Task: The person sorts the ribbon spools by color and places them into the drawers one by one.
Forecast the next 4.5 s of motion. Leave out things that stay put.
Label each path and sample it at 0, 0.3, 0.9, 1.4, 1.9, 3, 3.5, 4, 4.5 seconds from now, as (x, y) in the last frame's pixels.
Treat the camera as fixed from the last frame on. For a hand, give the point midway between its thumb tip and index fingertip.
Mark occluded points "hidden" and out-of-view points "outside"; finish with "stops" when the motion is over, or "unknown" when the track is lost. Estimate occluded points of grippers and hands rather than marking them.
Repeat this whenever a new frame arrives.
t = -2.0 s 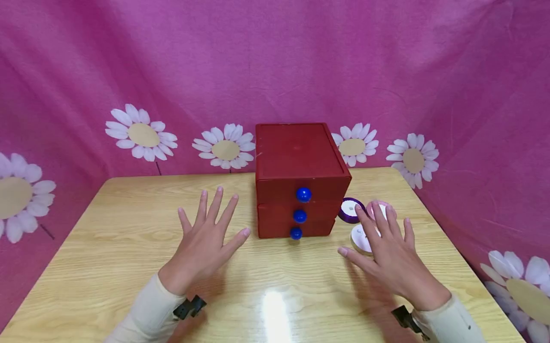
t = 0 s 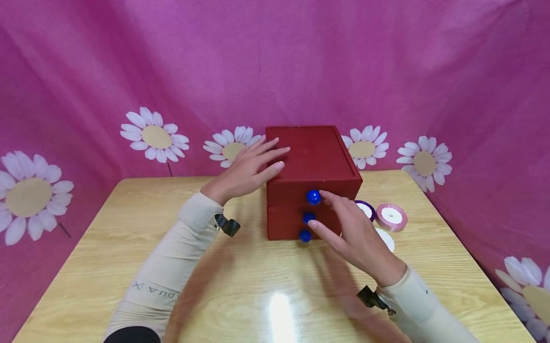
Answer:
red drawer with blue knob: (314, 193) (314, 193) (314, 193) (314, 193) (314, 193) (315, 199) (316, 201) (316, 203) (317, 206)

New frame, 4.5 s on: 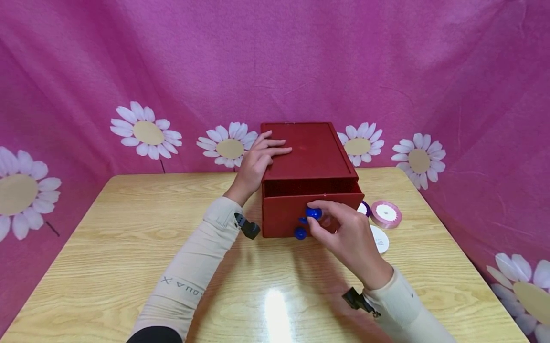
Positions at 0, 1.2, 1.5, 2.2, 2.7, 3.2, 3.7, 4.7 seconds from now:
red drawer with blue knob: (313, 204) (313, 208) (314, 209) (315, 213) (315, 215) (316, 217) (316, 219) (317, 223)
right hand: (312, 213) (313, 218) (314, 220) (316, 226) (316, 229) (317, 232) (317, 236) (319, 244)

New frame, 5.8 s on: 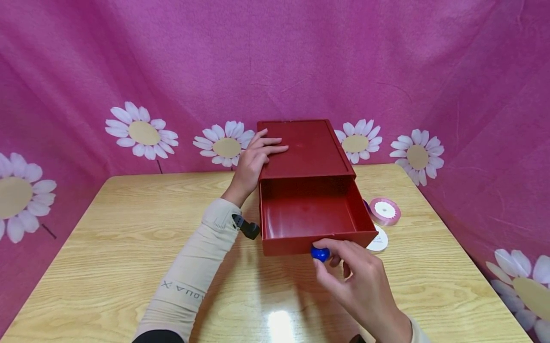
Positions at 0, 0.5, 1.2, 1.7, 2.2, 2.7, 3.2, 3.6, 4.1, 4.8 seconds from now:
right hand: (318, 252) (317, 254) (317, 254) (318, 255) (318, 258) (319, 261) (320, 265) (320, 263) (323, 264) (331, 266)

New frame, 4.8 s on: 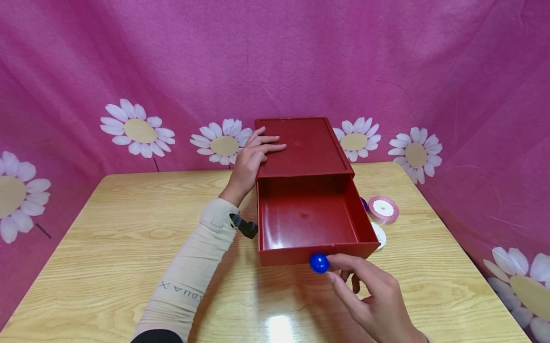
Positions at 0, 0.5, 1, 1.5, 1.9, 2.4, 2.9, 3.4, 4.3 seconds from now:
right hand: (329, 265) (342, 266) (362, 263) (375, 259) (378, 252) (376, 242) (372, 238) (370, 237) (363, 229)

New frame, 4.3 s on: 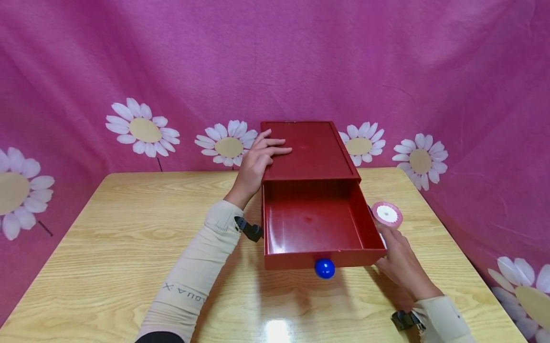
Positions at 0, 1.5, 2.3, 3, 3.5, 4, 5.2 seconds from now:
white ribbon spool: (383, 241) hidden (384, 244) (382, 236) (382, 231) (383, 229) (385, 222)
right hand: (367, 234) (368, 238) (370, 237) (374, 236) (377, 231) (379, 230) (384, 220)

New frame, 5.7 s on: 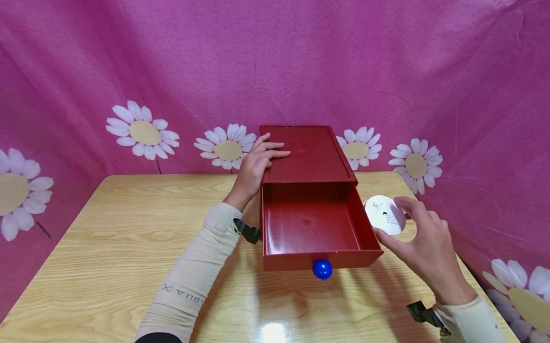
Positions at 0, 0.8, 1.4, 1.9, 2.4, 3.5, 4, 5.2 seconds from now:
white ribbon spool: (384, 215) (385, 209) (387, 198) (381, 192) (365, 192) (326, 203) (318, 210) (310, 217)
right hand: (386, 216) (387, 210) (388, 202) (382, 196) (365, 196) (327, 211) (319, 216) (310, 220)

